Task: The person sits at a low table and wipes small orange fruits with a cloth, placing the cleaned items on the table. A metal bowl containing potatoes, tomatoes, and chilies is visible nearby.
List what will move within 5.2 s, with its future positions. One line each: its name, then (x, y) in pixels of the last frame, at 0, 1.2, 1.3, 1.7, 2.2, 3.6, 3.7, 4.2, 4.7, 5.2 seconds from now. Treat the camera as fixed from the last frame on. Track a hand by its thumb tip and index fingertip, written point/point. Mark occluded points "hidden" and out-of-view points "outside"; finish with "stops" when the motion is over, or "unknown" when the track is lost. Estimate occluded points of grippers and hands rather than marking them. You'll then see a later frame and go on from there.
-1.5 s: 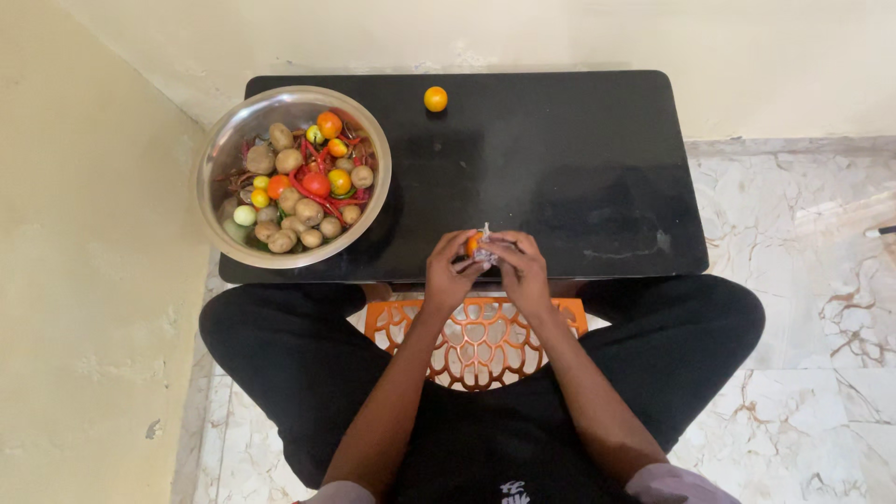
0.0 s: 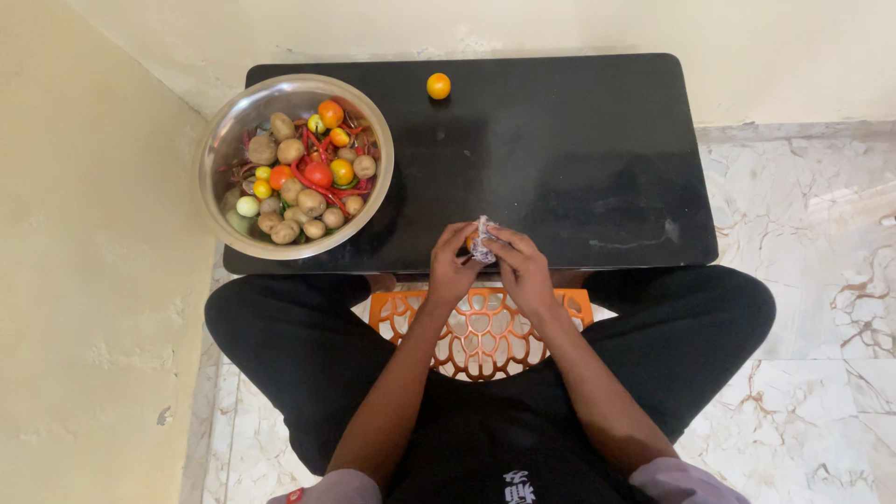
small purple checkered cloth: (484, 241) (491, 236) (497, 236) (502, 239) (494, 243) (488, 239) (481, 243) (484, 239) (484, 240) (493, 255)
right hand: (502, 253)/(489, 237) (509, 252)/(494, 234) (511, 249)/(497, 228) (518, 248)/(506, 225) (510, 252)/(495, 227) (501, 258)/(487, 243) (500, 256)/(487, 240) (504, 256)/(489, 240) (499, 259)/(482, 242) (500, 246)/(490, 228)

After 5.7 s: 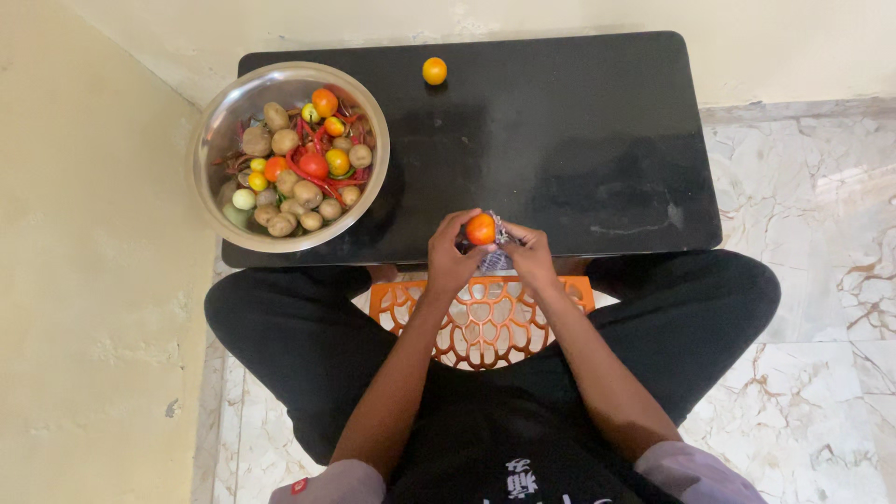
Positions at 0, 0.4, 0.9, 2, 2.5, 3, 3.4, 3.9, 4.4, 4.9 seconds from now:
red-orange tomato: (480, 228) (474, 225) (441, 123) (433, 98) stops
orange tomato: (274, 168) (274, 168) (274, 168) (274, 168) (274, 168) (276, 172) (244, 167) (406, 218) hidden hidden
small purple checkered cloth: (497, 246) (490, 248) (482, 243) (479, 246) (483, 249) (478, 253) (476, 252) (515, 223) (456, 243) (459, 237)
left hand: (489, 247)/(476, 212) (485, 242)/(470, 208) (453, 137)/(427, 104) (457, 154)/(420, 128) (306, 184)/(284, 167) (277, 199)/(268, 158) (264, 182)/(228, 158) (412, 229)/(397, 204) (465, 253)/(460, 225) (460, 255)/(458, 233)
right hand: (498, 243)/(487, 221) (505, 242)/(489, 222) (499, 239)/(483, 225) (495, 242)/(479, 228) (498, 244)/(481, 232) (494, 248)/(477, 235) (493, 245)/(477, 233) (532, 214)/(526, 201) (479, 249)/(468, 230) (472, 260)/(461, 247)

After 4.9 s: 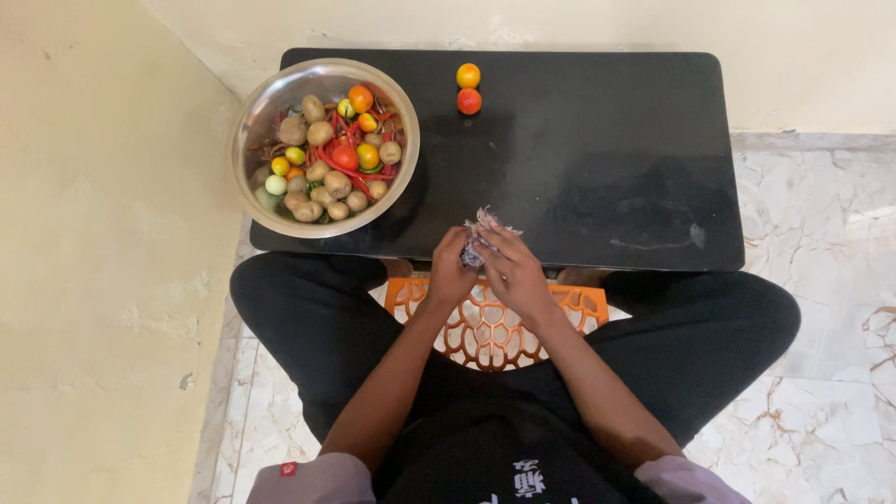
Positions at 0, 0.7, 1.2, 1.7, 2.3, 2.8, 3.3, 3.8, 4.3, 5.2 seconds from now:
small purple checkered cloth: (480, 238) (490, 237) (495, 240) (488, 237) (500, 240) (491, 242) (492, 241) (495, 248) (501, 235) (493, 241)
left hand: (480, 256)/(480, 233) (487, 259)/(483, 230) (489, 260)/(483, 227) (488, 255)/(482, 229) (487, 251)/(483, 230) (483, 248)/(482, 232) (483, 247)/(485, 237) (475, 237)/(481, 236) (500, 266)/(493, 236) (498, 262)/(486, 231)
right hand: (491, 261)/(482, 247) (498, 238)/(491, 226) (501, 238)/(492, 225) (501, 249)/(489, 223) (506, 247)/(500, 222) (499, 249)/(496, 224) (499, 247)/(493, 226) (500, 249)/(494, 227) (509, 235)/(500, 227) (506, 241)/(495, 227)

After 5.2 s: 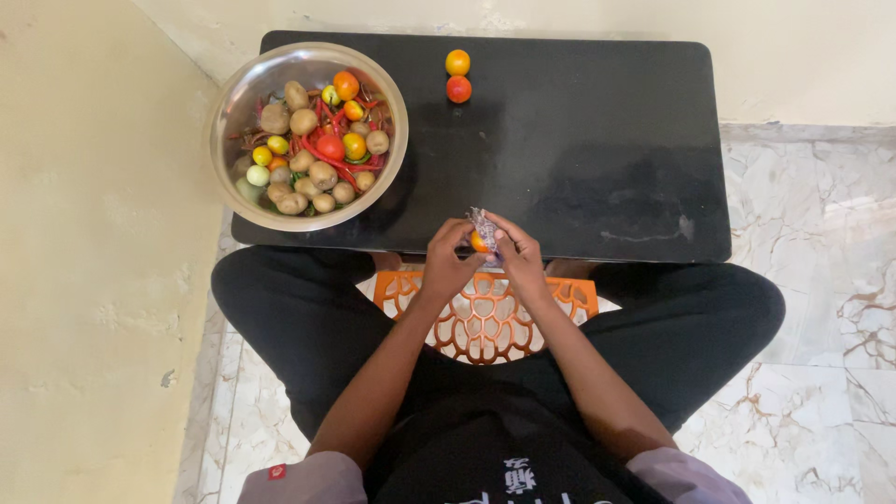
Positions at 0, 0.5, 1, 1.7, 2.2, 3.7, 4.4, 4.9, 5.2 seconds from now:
small purple checkered cloth: (486, 232) (491, 233) (492, 232) (489, 247) (489, 250) (492, 244) (492, 244) (498, 245) (491, 245)

